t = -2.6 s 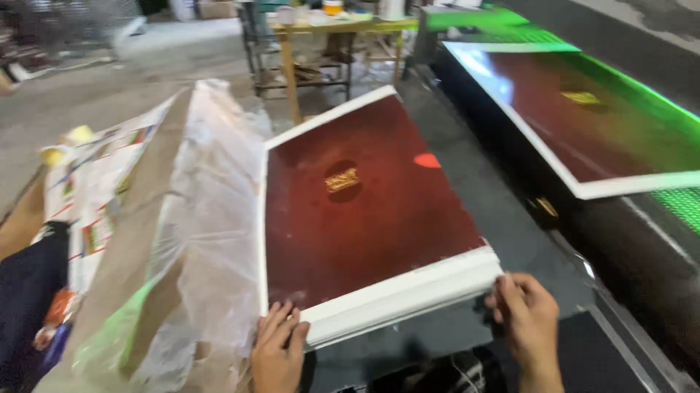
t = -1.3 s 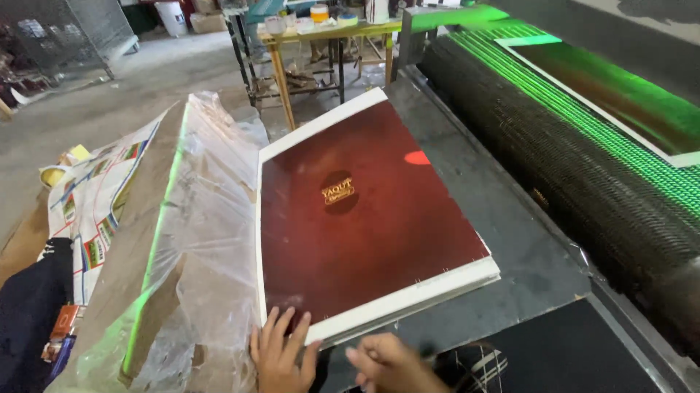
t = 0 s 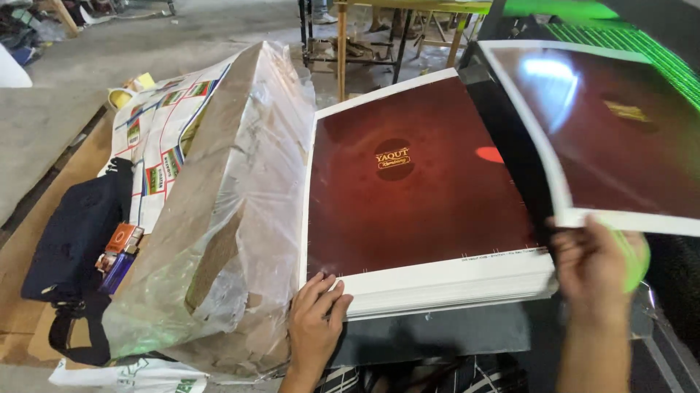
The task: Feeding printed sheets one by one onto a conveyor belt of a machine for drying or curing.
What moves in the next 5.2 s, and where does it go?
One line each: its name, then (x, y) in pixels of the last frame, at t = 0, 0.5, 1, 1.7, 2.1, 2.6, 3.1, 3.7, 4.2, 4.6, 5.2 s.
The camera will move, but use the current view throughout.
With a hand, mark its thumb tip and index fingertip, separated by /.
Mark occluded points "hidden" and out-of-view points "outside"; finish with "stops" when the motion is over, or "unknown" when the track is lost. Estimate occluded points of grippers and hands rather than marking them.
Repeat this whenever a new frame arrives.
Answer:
dark red printed sheet: (618, 126) (467, 182) (414, 180) (414, 180) (414, 180) (414, 180) (414, 180) hidden hidden hidden hidden
dark red printed sheet: hidden outside outside outside outside (608, 145) (465, 180) (406, 181) stops
dark red printed sheet: hidden hidden hidden hidden hidden hidden outside outside outside (667, 111) (448, 189)
left hand: (347, 296)/(340, 285) (346, 312)/(333, 283) (343, 296)/(331, 276) (339, 290)/(331, 276) (338, 291)/(331, 275) (340, 292)/(333, 277) (355, 308)/(336, 272) (342, 295)/(340, 276) (343, 291)/(339, 276) (344, 294)/(339, 279) (350, 307)/(337, 266)
right hand: (592, 220)/(589, 221) (359, 310)/(359, 316) (468, 340)/(464, 341) (626, 272)/(613, 264) (672, 228)/(631, 213) (502, 247)/(518, 236) (373, 303)/(371, 304) (450, 342)/(447, 337) (625, 252)/(618, 244) (639, 191)/(622, 191) (358, 312)/(359, 310)

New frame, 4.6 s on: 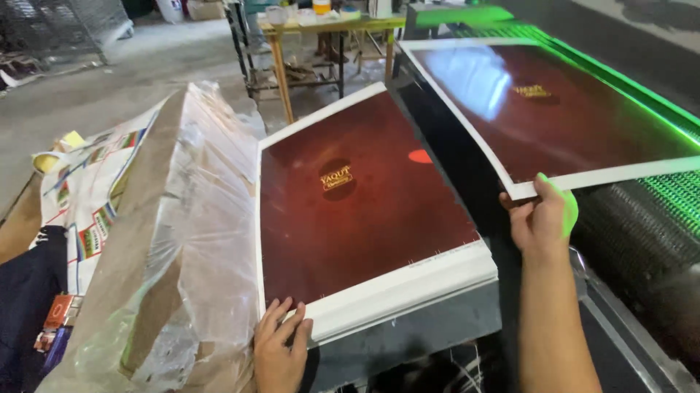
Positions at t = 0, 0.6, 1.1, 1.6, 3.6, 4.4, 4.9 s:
dark red printed sheet: (541, 104) (384, 199) (348, 196) (348, 196) hidden hidden hidden
dark red printed sheet: hidden hidden hidden hidden (646, 72) (545, 113) (465, 140)
right hand: (547, 172)/(535, 174) (326, 334)/(328, 331) (441, 330)/(443, 337) (533, 252)/(523, 249) (541, 262)/(534, 260) (568, 219)/(550, 207) (450, 242)/(465, 247)

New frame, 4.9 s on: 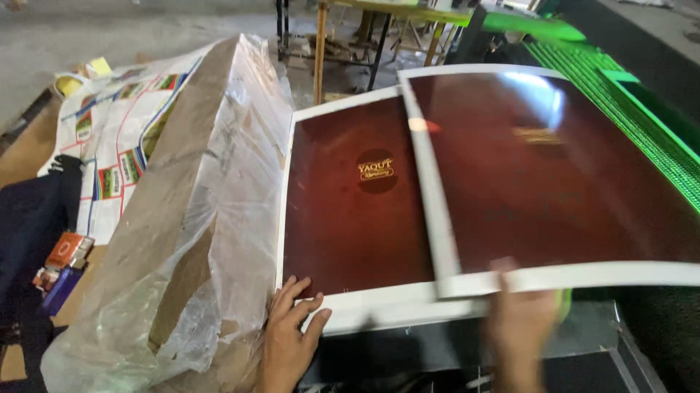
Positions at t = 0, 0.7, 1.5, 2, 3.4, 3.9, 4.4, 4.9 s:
dark red printed sheet: (547, 164) (388, 192) (388, 192) (388, 192) hidden hidden hidden hidden
dark red printed sheet: (665, 111) (665, 111) (665, 111) (584, 145) (479, 241) (479, 241) (479, 241) hidden
dark red printed sheet: hidden hidden hidden hidden (693, 182) (685, 201) (459, 225) (386, 218)
left hand: (324, 313)/(319, 300) (325, 321)/(316, 307) (322, 315)/(314, 308) (322, 311)/(312, 303) (298, 310)/(296, 277) unknown
right hand: (494, 267)/(508, 275) (443, 363)/(440, 359) (587, 293)/(574, 284) (532, 239)/(519, 246) (617, 307)/(603, 296) (534, 234)/(522, 233) (366, 304)/(357, 287) (458, 377)/(456, 368)

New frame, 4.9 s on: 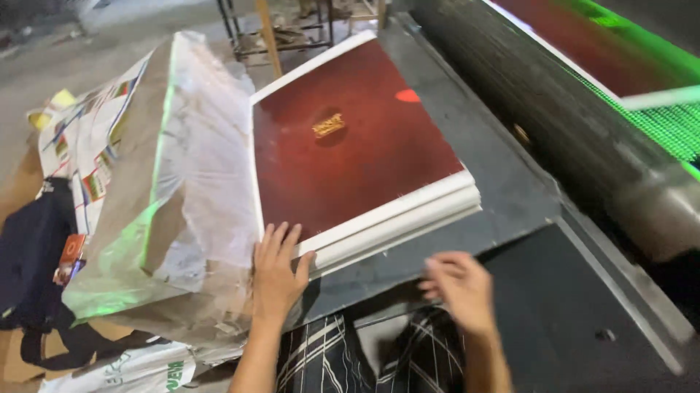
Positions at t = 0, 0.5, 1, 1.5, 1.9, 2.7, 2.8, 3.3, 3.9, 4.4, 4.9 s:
dark red printed sheet: (607, 38) (607, 38) (545, 67) (429, 135) (366, 149) (351, 145) (351, 145) (351, 145) hidden hidden hidden
dark red printed sheet: hidden hidden hidden (476, 7) (476, 7) (476, 7) (476, 7) (499, 47) (355, 148) (354, 142) (354, 142)
left hand: (310, 252)/(294, 228) (315, 256)/(306, 240) (316, 256)/(308, 244) (309, 260)/(295, 237) (326, 273)/(316, 244) (310, 257)/(303, 243) (310, 257)/(303, 243) (308, 257)/(302, 243) (312, 267)/(301, 243) (303, 248)/(296, 233) (332, 233)/(309, 205)
right hand: (432, 264)/(432, 261) (524, 224)/(529, 229) (572, 133)/(559, 132) (360, 233)/(367, 236) (347, 280)/(345, 282) (518, 227)/(516, 222) (533, 204)/(531, 198) (536, 128)/(531, 130) (318, 263)/(317, 275) (491, 201)/(493, 206) (477, 164)/(481, 163)

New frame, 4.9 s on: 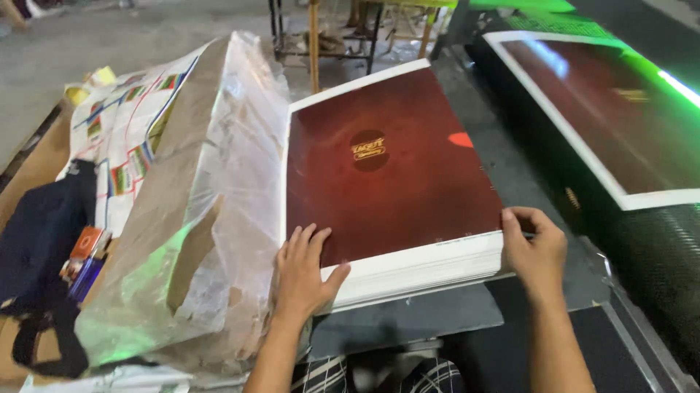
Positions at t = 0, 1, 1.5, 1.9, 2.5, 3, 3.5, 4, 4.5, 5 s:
dark red printed sheet: (618, 107) (430, 179) (379, 169) (379, 169) (379, 169) (379, 169) hidden hidden hidden hidden
dark red printed sheet: hidden (642, 91) (642, 91) (642, 91) (586, 112) (414, 172) (380, 177) stops
dark red printed sheet: hidden hidden hidden hidden hidden (599, 90) (599, 90) (599, 90) (566, 113) (415, 177)
left hand: (346, 264)/(327, 231) (338, 281)/(326, 239) (348, 279)/(328, 243) (345, 284)/(332, 254) (347, 282)/(335, 256) (340, 293)/(326, 250) (348, 291)/(333, 258) (346, 290)/(332, 275) (343, 285)/(331, 272) (305, 268)/(296, 246)
right hand: (507, 214)/(511, 213) (349, 284)/(353, 283) (511, 283)/(516, 286) (497, 242)/(511, 225) (613, 205)/(600, 196) (346, 285)/(349, 282) (517, 306)/(507, 305) (585, 248)/(579, 244) (579, 209)/(582, 199) (344, 292)/(350, 290)

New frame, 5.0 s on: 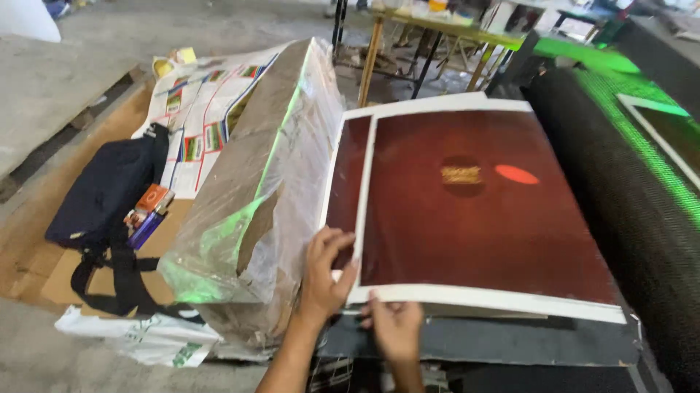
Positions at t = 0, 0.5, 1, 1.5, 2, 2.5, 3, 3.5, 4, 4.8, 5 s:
dark red printed sheet: (472, 199) (433, 196) (433, 196) (433, 196) (433, 196) hidden hidden hidden hidden hidden hidden
dark red printed sheet: (669, 133) (669, 133) (669, 133) (696, 181) (519, 206) (428, 188) (428, 188) (428, 188) hidden hidden hidden
dark red printed sheet: hidden hidden hidden hidden outside outside outside (628, 175) (456, 199) (453, 184) (453, 184)
left hand: (352, 261)/(347, 239) (381, 300)/(378, 269) (384, 285)/(383, 267) (383, 280)/(382, 263) (375, 270)/(375, 245) (386, 280)/(381, 252) (389, 283)/(372, 268) (385, 281)/(369, 268) (377, 293)/(368, 260) (381, 287)/(371, 263) (380, 285)/(368, 267)
right hand: (377, 295)/(382, 294) (446, 323)/(446, 329) (603, 312)/(598, 308) (653, 251)/(649, 246) (405, 274)/(402, 279) (425, 351)/(425, 347) (662, 283)/(648, 277) (552, 256)/(560, 251) (363, 321)/(366, 311) (565, 325)/(573, 332) (564, 309)/(574, 309)

